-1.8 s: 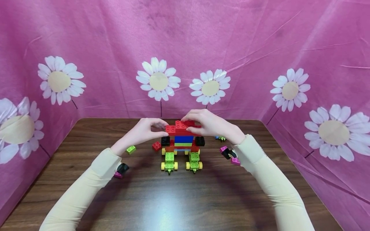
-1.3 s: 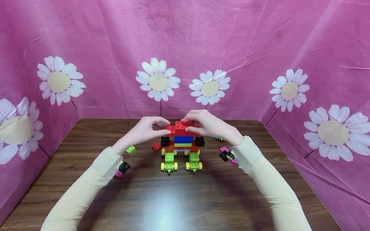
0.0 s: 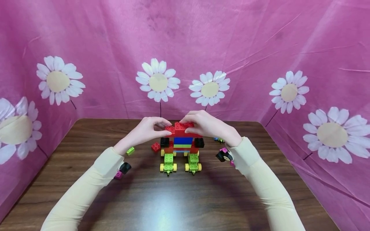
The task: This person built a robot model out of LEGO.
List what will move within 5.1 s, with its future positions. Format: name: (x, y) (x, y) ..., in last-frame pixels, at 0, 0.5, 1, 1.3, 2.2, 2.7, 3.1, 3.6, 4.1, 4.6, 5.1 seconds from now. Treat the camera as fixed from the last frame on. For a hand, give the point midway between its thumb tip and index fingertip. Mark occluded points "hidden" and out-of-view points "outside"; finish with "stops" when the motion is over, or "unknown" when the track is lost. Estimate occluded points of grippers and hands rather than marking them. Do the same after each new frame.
left hand: (174, 130) (177, 127) (180, 127) (181, 127) (180, 127) (180, 127) (180, 127) (180, 127) (180, 127) (176, 125) (153, 136)

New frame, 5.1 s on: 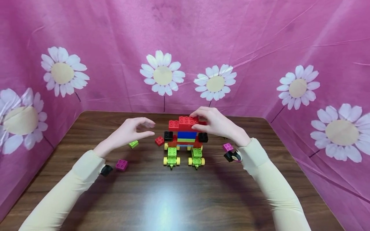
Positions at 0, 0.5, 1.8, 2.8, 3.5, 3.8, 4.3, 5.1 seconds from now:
small pink square LEGO brick: (121, 165) (121, 165) (134, 146) (158, 121) (166, 119) (169, 120) (171, 122) (172, 121)
left hand: (157, 131) (136, 153) (138, 149) (161, 123) (169, 121) (171, 122) (173, 123) (175, 123)

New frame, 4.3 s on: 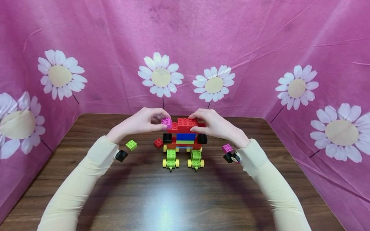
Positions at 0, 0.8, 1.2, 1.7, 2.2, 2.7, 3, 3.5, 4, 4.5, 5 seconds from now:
right hand: (193, 126) (193, 126) (193, 126) (193, 126) (193, 126) (193, 126) (193, 126) (193, 126) (193, 126) (194, 126) (210, 128)

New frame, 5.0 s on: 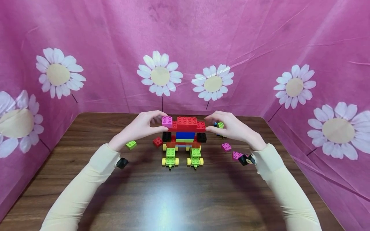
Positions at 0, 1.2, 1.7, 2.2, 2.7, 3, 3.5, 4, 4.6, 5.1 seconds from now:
small pink square LEGO brick: (227, 147) (226, 147) (225, 146) (219, 131) (209, 118) (208, 115) (201, 112) (187, 112) (170, 116) (166, 117)
right hand: (210, 127) (230, 149) (230, 148) (224, 132) (214, 119) (213, 115) (206, 113) (191, 114) (174, 118) (170, 119)

